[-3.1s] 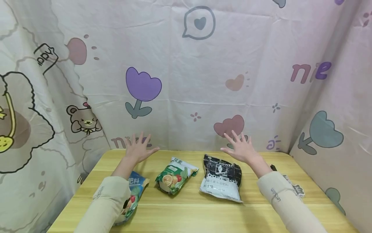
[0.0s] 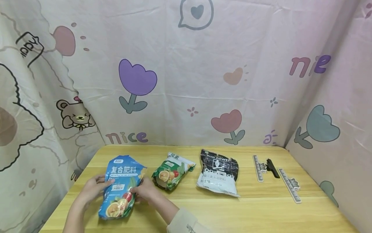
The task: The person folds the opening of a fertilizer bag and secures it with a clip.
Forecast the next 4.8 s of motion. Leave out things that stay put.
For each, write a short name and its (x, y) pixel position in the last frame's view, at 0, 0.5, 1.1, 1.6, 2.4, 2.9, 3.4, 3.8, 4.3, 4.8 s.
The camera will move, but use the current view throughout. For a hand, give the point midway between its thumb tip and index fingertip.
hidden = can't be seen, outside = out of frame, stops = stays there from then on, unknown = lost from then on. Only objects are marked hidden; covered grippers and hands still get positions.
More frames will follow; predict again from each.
blue fertilizer bag: (121, 187) (123, 180) (125, 175) (122, 181) (121, 180) (121, 180) (121, 181) (121, 182) (122, 184) (123, 186)
left hand: (103, 179) (104, 172) (107, 169) (106, 175) (99, 168) (99, 168) (99, 166) (108, 173) stops
right hand: (126, 189) (131, 182) (137, 175) (130, 176) (132, 170) (131, 169) (126, 171) stops

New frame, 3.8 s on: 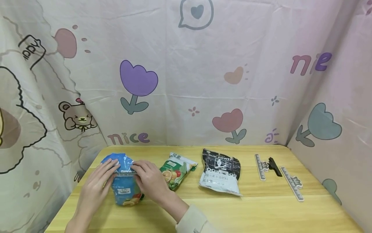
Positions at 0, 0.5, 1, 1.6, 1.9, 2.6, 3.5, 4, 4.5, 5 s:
left hand: (111, 173) (113, 173) (112, 173) (103, 171) (101, 171) (100, 173) (119, 180) (117, 180) (117, 178) (116, 174)

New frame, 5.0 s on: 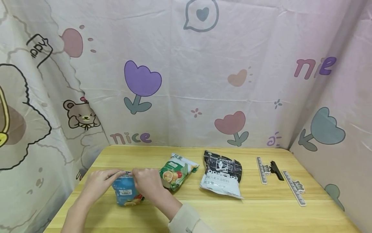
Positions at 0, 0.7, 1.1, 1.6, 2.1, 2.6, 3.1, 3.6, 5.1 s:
left hand: (118, 174) (113, 173) (111, 174) (108, 174) (115, 176) (122, 178) (121, 179) (120, 176) (112, 177)

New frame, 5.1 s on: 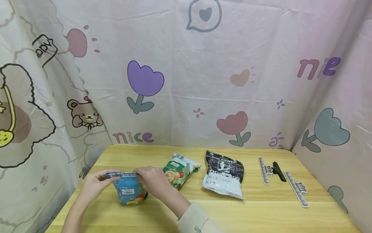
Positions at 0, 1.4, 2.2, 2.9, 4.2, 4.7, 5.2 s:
white piano-key clip: (266, 171) (266, 171) (266, 171) (266, 171) (262, 172) (262, 173) (254, 166)
right hand: (129, 175) (143, 170) (233, 149) (265, 161) (268, 174) (266, 173) unknown

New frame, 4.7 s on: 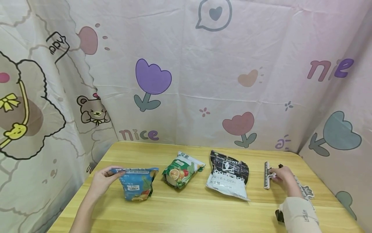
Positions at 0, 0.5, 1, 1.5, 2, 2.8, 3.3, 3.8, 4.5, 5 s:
white piano-key clip: (268, 175) (260, 167) (252, 159) (227, 159) (209, 160) (186, 161) (169, 161) (155, 158) (139, 165) (132, 167)

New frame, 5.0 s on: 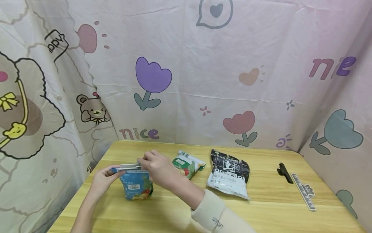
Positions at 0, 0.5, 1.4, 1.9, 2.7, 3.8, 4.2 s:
right hand: (135, 166) (134, 167) (132, 166) (127, 168) (128, 168) (125, 170) (124, 169)

